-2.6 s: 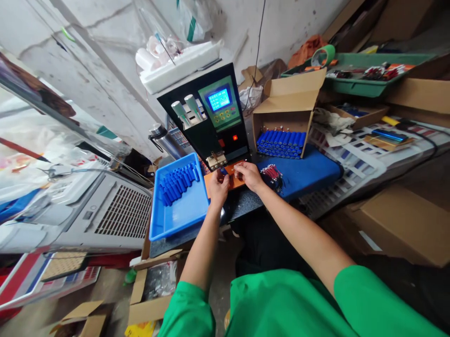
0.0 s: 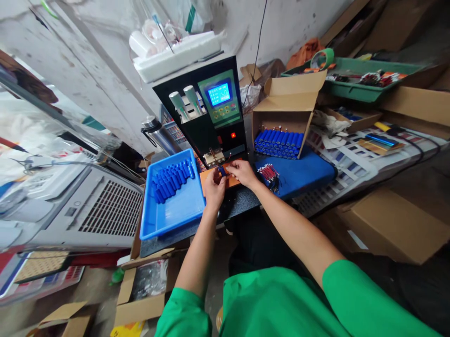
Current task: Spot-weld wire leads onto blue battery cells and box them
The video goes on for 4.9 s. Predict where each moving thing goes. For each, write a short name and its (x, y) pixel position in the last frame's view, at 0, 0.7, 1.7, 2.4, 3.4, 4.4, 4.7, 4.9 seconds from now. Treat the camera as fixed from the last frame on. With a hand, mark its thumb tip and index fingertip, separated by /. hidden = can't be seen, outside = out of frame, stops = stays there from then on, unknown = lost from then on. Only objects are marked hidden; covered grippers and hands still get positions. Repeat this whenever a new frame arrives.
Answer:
thin wire lead: hidden (215, 184) (228, 173) (227, 169) (224, 166) stops
left hand: (226, 177)/(222, 168) (226, 184)/(227, 186) (225, 174)/(224, 168) (223, 173)/(220, 169) (225, 174)/(226, 171) (223, 174)/(223, 167) stops

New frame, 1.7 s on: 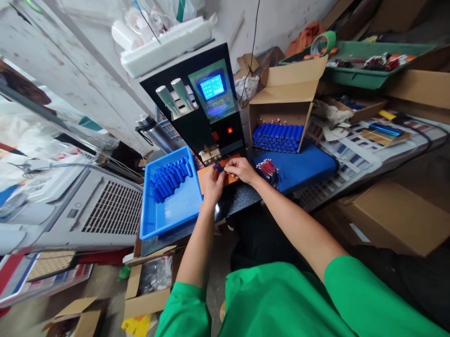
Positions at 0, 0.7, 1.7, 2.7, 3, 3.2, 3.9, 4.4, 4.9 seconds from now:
thin wire lead: (224, 170) (224, 166) (220, 164) stops
right hand: (224, 168)/(228, 170) (223, 162)/(229, 167) (216, 161)/(222, 165) (218, 161)/(222, 165) (216, 161)/(221, 165) stops

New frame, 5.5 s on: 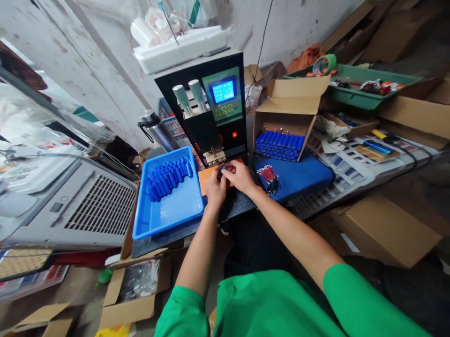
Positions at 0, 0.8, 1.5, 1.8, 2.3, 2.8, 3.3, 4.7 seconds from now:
blue battery cell: (221, 172) (226, 172) (257, 136) (256, 135) (256, 137) hidden hidden hidden
right hand: (223, 170)/(224, 168) (226, 173)/(223, 169) (254, 136)/(253, 134) (257, 135)/(255, 133) (255, 136)/(255, 135) (272, 148)/(269, 143) (269, 161)/(272, 166) (277, 156)/(279, 160)

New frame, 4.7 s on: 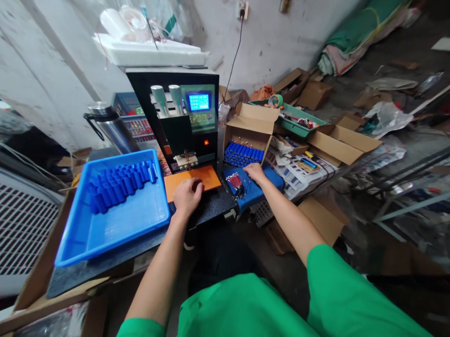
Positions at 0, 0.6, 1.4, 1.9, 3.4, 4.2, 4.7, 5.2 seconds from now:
thin wire lead: (243, 170) (224, 170) (195, 197) (197, 190) (194, 184) (195, 173) stops
left hand: (200, 183)/(200, 180) (205, 191)/(204, 187) (197, 198)/(198, 201) (116, 210)/(108, 200) (191, 184)/(190, 181) (193, 181)/(192, 177) stops
right hand: (243, 168)/(245, 172) (224, 163)/(228, 168) (194, 196)/(198, 198) (195, 188)/(198, 191) (196, 183)/(198, 186) (197, 171)/(197, 174) (192, 172)/(193, 175) (192, 172)/(193, 175)

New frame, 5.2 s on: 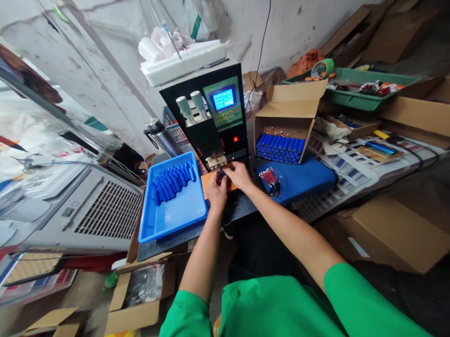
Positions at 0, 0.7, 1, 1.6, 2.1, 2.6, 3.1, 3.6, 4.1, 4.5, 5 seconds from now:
thin wire lead: hidden hidden hidden (219, 183) (225, 183) (232, 173) (231, 172) (230, 170) (225, 169) stops
left hand: (225, 176)/(224, 174) (226, 176)/(224, 171) (226, 176)/(225, 174) (229, 185)/(230, 185) (225, 185)/(227, 189) (227, 185)/(229, 176) (226, 178)/(225, 175) stops
right hand: (223, 168)/(224, 170) (226, 171)/(228, 173) (225, 177)/(230, 180) (229, 169)/(235, 176) (226, 183)/(229, 184) (232, 171)/(236, 176) (231, 168)/(237, 173) (231, 168)/(235, 172) (223, 166)/(229, 171) stops

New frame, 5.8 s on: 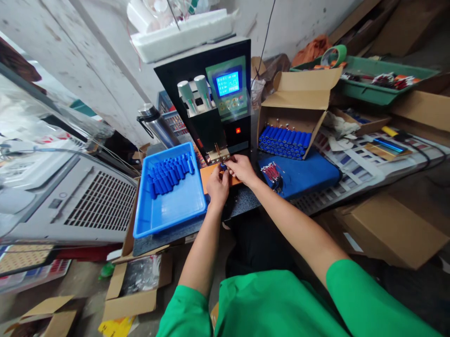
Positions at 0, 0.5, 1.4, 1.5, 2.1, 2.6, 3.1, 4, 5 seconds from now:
blue battery cell: (223, 168) (224, 168) (262, 133) (265, 126) (260, 129) hidden hidden hidden hidden
thin wire lead: hidden hidden hidden hidden hidden hidden (270, 158) (254, 173) (238, 178)
left hand: (227, 170)/(226, 165) (227, 170)/(227, 168) (229, 171)/(228, 168) (228, 171)/(227, 168) (228, 170)/(227, 169) (229, 169)/(228, 168) (229, 169)/(228, 168) (252, 182)/(250, 178) (191, 188)/(190, 184)
right hand: (221, 160)/(228, 165) (231, 162)/(231, 163) (257, 133)/(256, 130) (261, 126)/(261, 122) (260, 130)/(259, 125) (277, 156)/(276, 160) (272, 156)/(273, 158) (252, 153)/(258, 163) (237, 178)/(239, 180)

